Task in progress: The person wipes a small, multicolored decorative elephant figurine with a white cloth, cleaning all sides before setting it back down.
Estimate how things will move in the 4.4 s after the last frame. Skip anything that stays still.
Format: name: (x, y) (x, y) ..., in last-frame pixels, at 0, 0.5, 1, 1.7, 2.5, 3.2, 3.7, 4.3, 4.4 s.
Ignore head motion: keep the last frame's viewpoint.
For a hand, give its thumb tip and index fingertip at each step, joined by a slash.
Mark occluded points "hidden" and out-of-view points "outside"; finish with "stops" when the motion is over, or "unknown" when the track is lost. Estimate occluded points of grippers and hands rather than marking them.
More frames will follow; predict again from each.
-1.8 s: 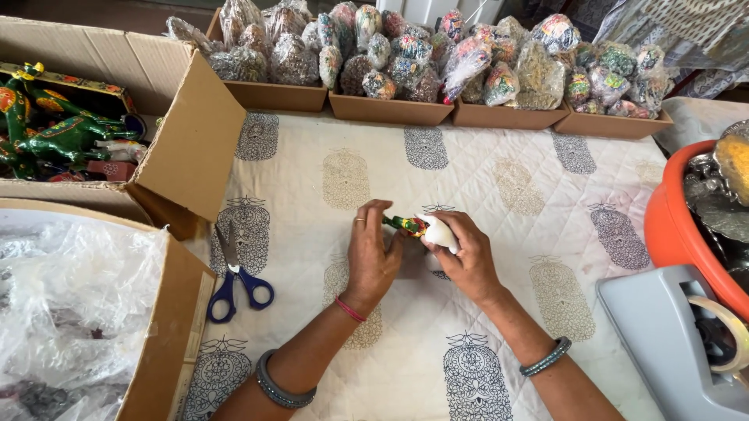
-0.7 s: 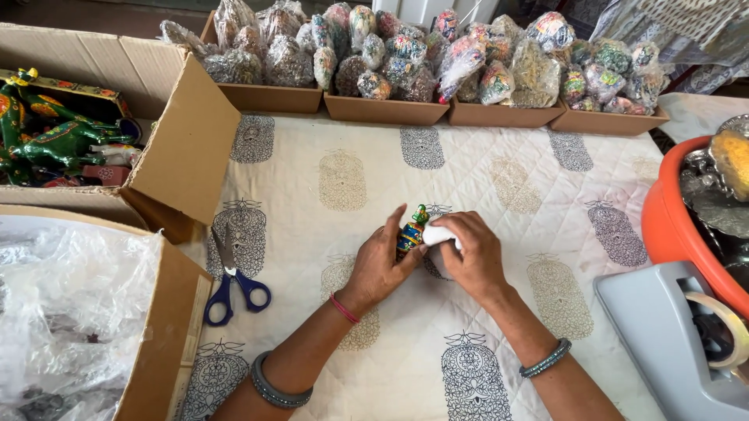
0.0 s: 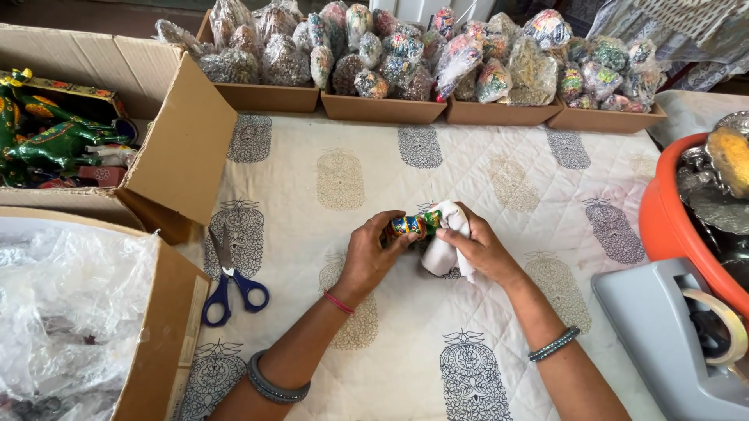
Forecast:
small green multicolored animal figurine: (414, 225) (403, 220) (413, 218) (420, 229) (400, 212) (411, 214) (409, 215) (398, 204) (399, 205)
white cloth: (448, 237) (430, 222) (460, 223) (452, 231) (423, 236) (452, 228) (466, 215) (411, 237) (409, 240)
left hand: (416, 238)/(405, 217) (413, 229)/(398, 210) (410, 229)/(400, 213) (419, 242)/(411, 213) (404, 222)/(390, 214) (404, 227)/(389, 194) (402, 227)/(388, 202) (399, 222)/(383, 210) (399, 221)/(382, 211)
right hand: (441, 231)/(435, 216) (433, 243)/(424, 207) (465, 229)/(455, 211) (450, 240)/(442, 217) (435, 251)/(417, 215) (437, 223)/(439, 211) (455, 214)/(465, 194) (422, 260)/(422, 215) (422, 260)/(416, 220)

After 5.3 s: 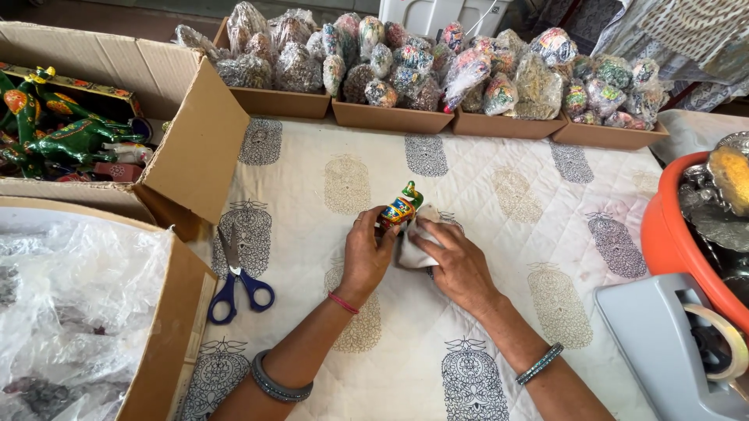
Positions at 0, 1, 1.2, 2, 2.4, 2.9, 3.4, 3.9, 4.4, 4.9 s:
small green multicolored animal figurine: (403, 205) (414, 221) (407, 220) (412, 236) (413, 231) (414, 227) (407, 235) (416, 226) (403, 225) (403, 215)
white cloth: (418, 241) (442, 235) (433, 241) (427, 235) (433, 240) (443, 236) (429, 239) (456, 218) (422, 237) (413, 235)
left hand: (397, 228)/(387, 208) (417, 263)/(400, 193) (426, 260)/(397, 192) (415, 259)/(414, 203) (411, 257)/(410, 200) (419, 254)/(406, 196) (409, 248)/(405, 195) (412, 239)/(410, 212) (403, 236)/(409, 211) (388, 210)/(400, 202)
right hand: (444, 256)/(415, 236) (435, 241)/(434, 224) (428, 250)/(426, 233) (432, 250)/(427, 215) (432, 248)/(431, 224) (451, 241)/(453, 231) (433, 245)/(425, 212) (453, 231)/(464, 195) (426, 256)/(415, 217) (429, 261)/(396, 236)

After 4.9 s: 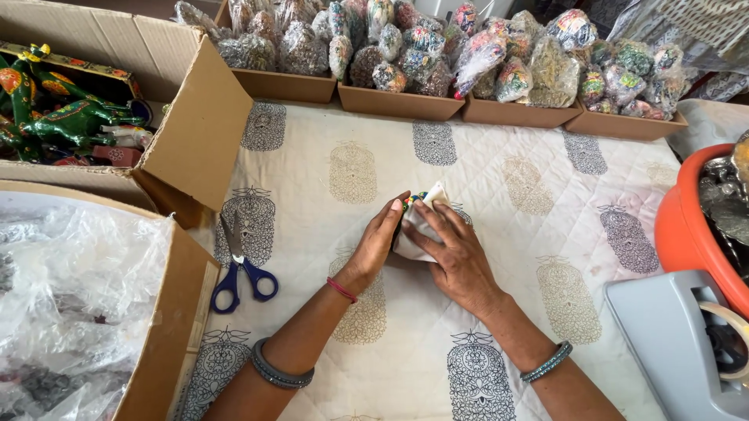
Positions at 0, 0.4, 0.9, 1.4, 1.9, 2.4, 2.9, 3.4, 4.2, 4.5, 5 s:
small green multicolored animal figurine: (411, 206) (410, 204) (411, 214) (416, 211) (423, 213) (410, 229) (429, 227) (409, 219) (414, 216) (418, 218) (416, 222)
white cloth: (420, 227) (412, 238) (449, 224) (431, 234) (415, 250) (436, 227) (455, 216) (432, 227) (440, 231) (441, 235) (441, 227)
left hand: (396, 201)/(407, 193) (390, 197)/(404, 192) (392, 198)/(407, 194) (400, 205)/(411, 194) (406, 207)/(415, 196) (423, 239)/(426, 214) (426, 236)/(425, 207) (417, 232)/(418, 207) (402, 236)/(399, 188) (400, 217)/(401, 186) (430, 246)/(413, 195)
right hand: (436, 254)/(403, 228) (425, 265)/(397, 252) (455, 235)/(445, 215) (447, 256)/(427, 229) (430, 269)/(409, 249) (450, 239)/(443, 209) (455, 212)/(454, 214) (441, 233)/(436, 207) (432, 231)/(435, 211) (426, 238)/(428, 232) (435, 230)/(439, 200)

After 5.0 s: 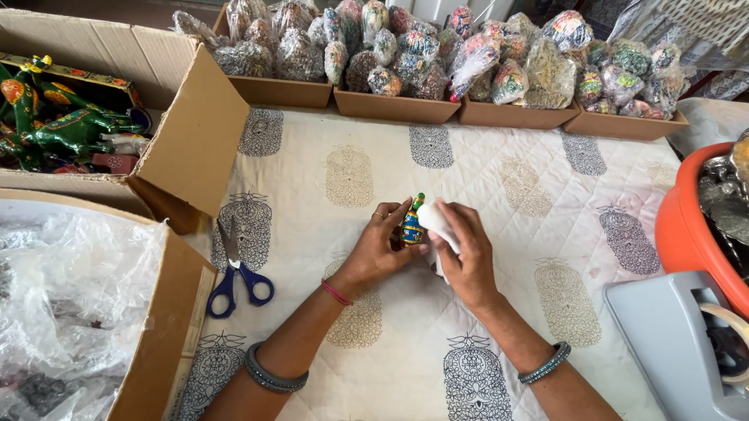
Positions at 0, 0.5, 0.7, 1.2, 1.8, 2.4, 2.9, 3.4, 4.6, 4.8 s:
small green multicolored animal figurine: (413, 225) (408, 210) (401, 207) (416, 213) (412, 212) (412, 214) (421, 221) (426, 236) (417, 226) (418, 230)
white cloth: (438, 229) (430, 230) (430, 238) (447, 225) (442, 237) (429, 232) (473, 226) (460, 234) (443, 221) (445, 235)
left hand: (427, 249)/(410, 198) (415, 235)/(401, 191) (405, 223)/(398, 197) (411, 225)/(412, 200) (416, 234)/(410, 197) (412, 238)/(403, 182) (417, 240)/(411, 190) (419, 250)/(418, 200) (410, 241)/(421, 208) (407, 244)/(426, 208)
right hand: (431, 233)/(436, 202) (432, 242)/(422, 210) (434, 242)/(424, 215) (443, 232)/(447, 202) (443, 240)/(441, 216) (439, 250)/(417, 219) (477, 223)/(474, 201) (444, 226)/(449, 224) (438, 238)/(437, 211) (439, 238)/(440, 219)

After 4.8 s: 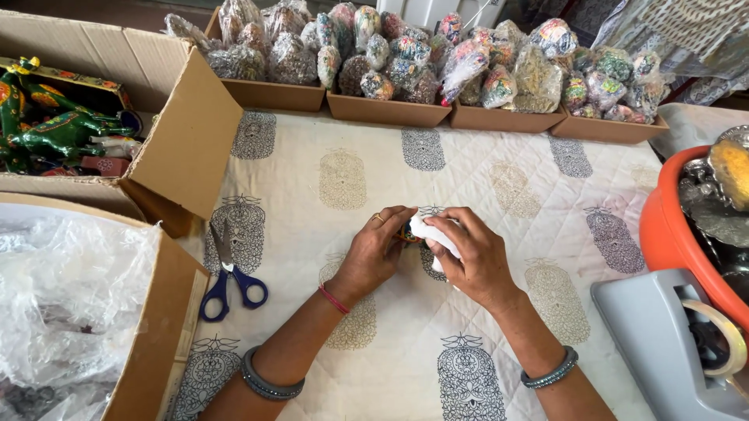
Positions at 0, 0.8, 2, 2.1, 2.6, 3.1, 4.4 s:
small green multicolored animal figurine: (408, 233) (411, 222) (414, 219) (404, 211) (398, 206) stops
white cloth: (434, 236) (441, 248) (450, 230) (443, 239) (433, 222) (415, 228) (400, 250)
left hand: (398, 246)/(416, 210) (386, 240)/(398, 193) (404, 227)/(409, 202) (397, 220)/(399, 199) (388, 212)/(390, 194) stops
right hand: (429, 239)/(429, 221) (442, 237)/(439, 212) (450, 245)/(442, 224) (454, 241)/(444, 217) (447, 238)/(428, 214) (433, 243)/(410, 224) (417, 265)/(392, 261)

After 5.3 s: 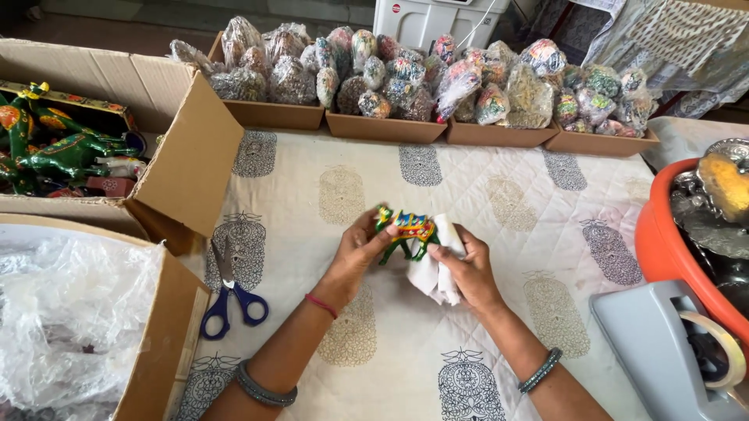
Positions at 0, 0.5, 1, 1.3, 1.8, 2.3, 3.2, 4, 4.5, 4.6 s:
small green multicolored animal figurine: (407, 229) (390, 224) (389, 221) (384, 219) (393, 224) (390, 221) (393, 219) (390, 220) (404, 236) (403, 237)
white cloth: (438, 264) (418, 237) (428, 230) (403, 249) (412, 231) (409, 234) (403, 248) (419, 249) (431, 229) (429, 228)
left hand: (391, 228)/(378, 207) (387, 224)/(385, 218) (382, 222)/(381, 210) (376, 221)/(376, 205) (389, 227)/(395, 213) (375, 222)/(386, 217) (380, 223)/(383, 210) (373, 218)/(380, 207) (401, 242)/(406, 226) (401, 243)/(408, 225)
right hand: (432, 247)/(431, 230) (423, 255)/(412, 219) (433, 251)/(421, 222) (425, 265)/(393, 246) (427, 257)/(408, 222) (424, 254)/(396, 240) (409, 269)/(384, 266) (436, 256)/(416, 253) (449, 242)/(429, 216) (447, 243)/(428, 217)

